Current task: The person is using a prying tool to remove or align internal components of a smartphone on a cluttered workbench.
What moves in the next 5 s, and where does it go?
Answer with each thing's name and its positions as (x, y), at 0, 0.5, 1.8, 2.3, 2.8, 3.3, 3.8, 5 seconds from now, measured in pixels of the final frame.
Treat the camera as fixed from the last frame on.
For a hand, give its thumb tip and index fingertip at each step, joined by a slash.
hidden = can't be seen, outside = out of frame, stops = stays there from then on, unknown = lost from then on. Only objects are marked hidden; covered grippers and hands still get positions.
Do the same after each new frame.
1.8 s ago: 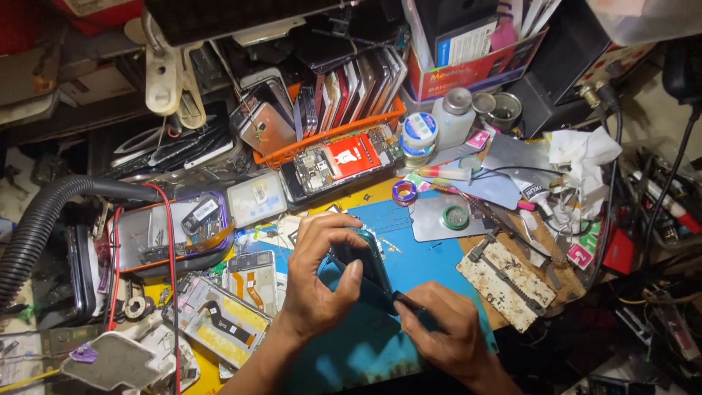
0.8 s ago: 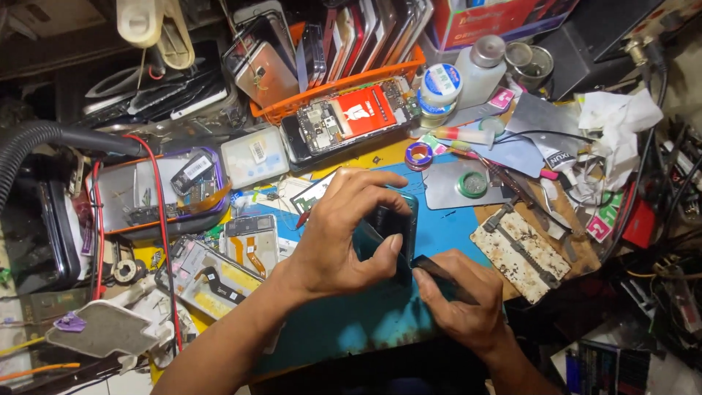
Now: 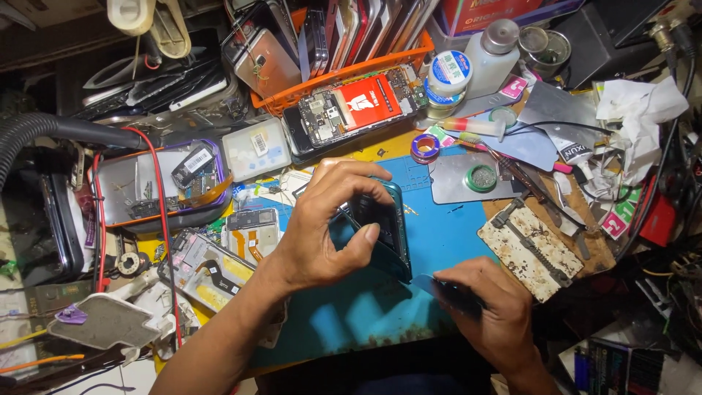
thin dark prying card: (448, 294) (444, 282) (435, 287) (446, 282) (432, 301) (431, 287) (436, 287) (444, 290)
left hand: (374, 228)/(384, 207) (382, 225)/(389, 207) (390, 232)/(390, 219) (382, 223)/(385, 213) (380, 216)/(381, 210) (384, 243)/(399, 206) (393, 254)/(419, 203) (413, 245)/(394, 164)
right hand: (431, 290)/(435, 278) (426, 284)/(446, 275) (413, 279)/(415, 275) (423, 276)/(426, 270) (413, 296)/(415, 293) (401, 277)/(404, 263) (407, 282)/(408, 270) (422, 280)/(433, 273)

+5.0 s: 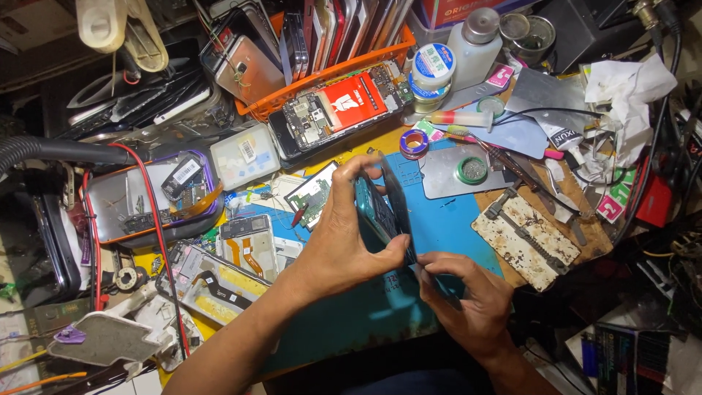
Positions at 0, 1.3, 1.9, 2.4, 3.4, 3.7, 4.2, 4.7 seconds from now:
teal smartphone with loose screen: (380, 216) (372, 218) (382, 235) (383, 237) (383, 240) (388, 238) (387, 232) (394, 234)
thin dark prying card: (439, 284) (463, 296) (443, 294) (459, 301) (435, 285) stops
left hand: (403, 241)/(379, 161) (394, 236)/(347, 168) (408, 259)/(381, 208) (404, 253)/(378, 218) (396, 254)/(395, 236) (390, 246)/(392, 221) (388, 247)/(393, 211) (397, 253)/(411, 216)
right hand: (417, 275)/(427, 268) (462, 300)/(448, 276) (455, 311)/(452, 281) (450, 312)/(464, 299) (433, 293)/(447, 285) (445, 295)/(453, 277) (432, 279)/(445, 272) (434, 283)/(436, 275)

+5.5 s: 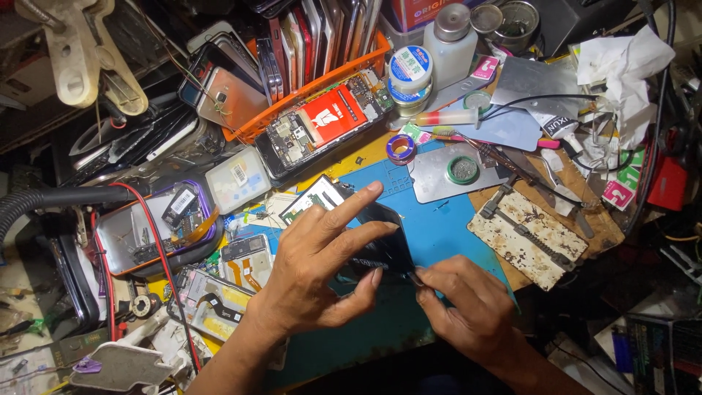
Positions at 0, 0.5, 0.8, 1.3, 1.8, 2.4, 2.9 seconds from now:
teal smartphone with loose screen: (375, 250) (376, 253) (375, 251) (377, 254) (376, 252) (379, 253) (390, 268)
left hand: (379, 266)/(388, 228) (379, 271)/(393, 231) (379, 269)/(391, 229) (381, 271)/(393, 231) (380, 270)/(392, 230) (381, 271)/(395, 232) (397, 286)/(414, 250)
right hand: (422, 280)/(421, 278) (417, 279)/(422, 275) (430, 284)/(428, 282) (434, 289)/(430, 284) (434, 290)/(433, 288) (425, 285)/(434, 280) (413, 286)/(432, 300)

